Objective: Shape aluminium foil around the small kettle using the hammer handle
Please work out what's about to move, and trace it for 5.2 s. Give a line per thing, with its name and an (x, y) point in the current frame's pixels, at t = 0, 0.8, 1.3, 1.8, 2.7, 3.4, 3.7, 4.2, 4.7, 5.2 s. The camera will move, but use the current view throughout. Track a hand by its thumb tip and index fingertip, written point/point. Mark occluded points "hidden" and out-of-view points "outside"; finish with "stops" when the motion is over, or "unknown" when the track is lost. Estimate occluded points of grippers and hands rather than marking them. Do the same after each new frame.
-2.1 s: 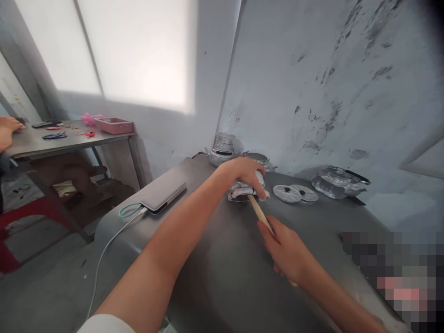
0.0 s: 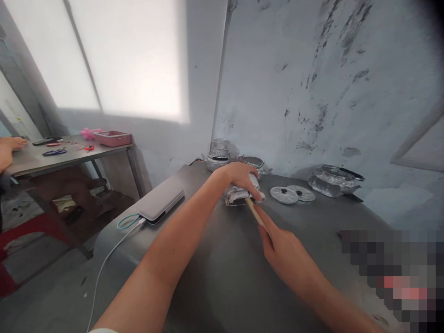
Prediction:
right hand: (263, 228)/(255, 208) (261, 230)/(252, 209) (263, 230)/(253, 210) (263, 231)/(256, 212) (263, 232)/(255, 216) (263, 232)/(254, 214) (261, 235)/(252, 219) (262, 234)/(252, 218) (262, 231)/(253, 214) (264, 228)/(257, 210)

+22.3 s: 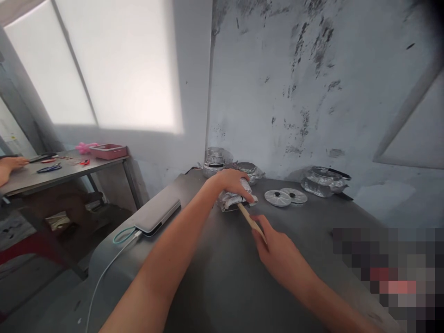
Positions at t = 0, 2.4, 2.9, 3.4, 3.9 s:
small foil-wrapped aluminium kettle: (234, 195) (239, 213) (241, 211) (224, 187) (232, 193)
wooden-handled hammer: (254, 225) (263, 197) (267, 193) (258, 207) (259, 216)
right hand: (257, 232)/(251, 225) (259, 228)/(276, 230) (265, 220)/(278, 228) (269, 223)/(283, 235) (269, 224)/(281, 240)

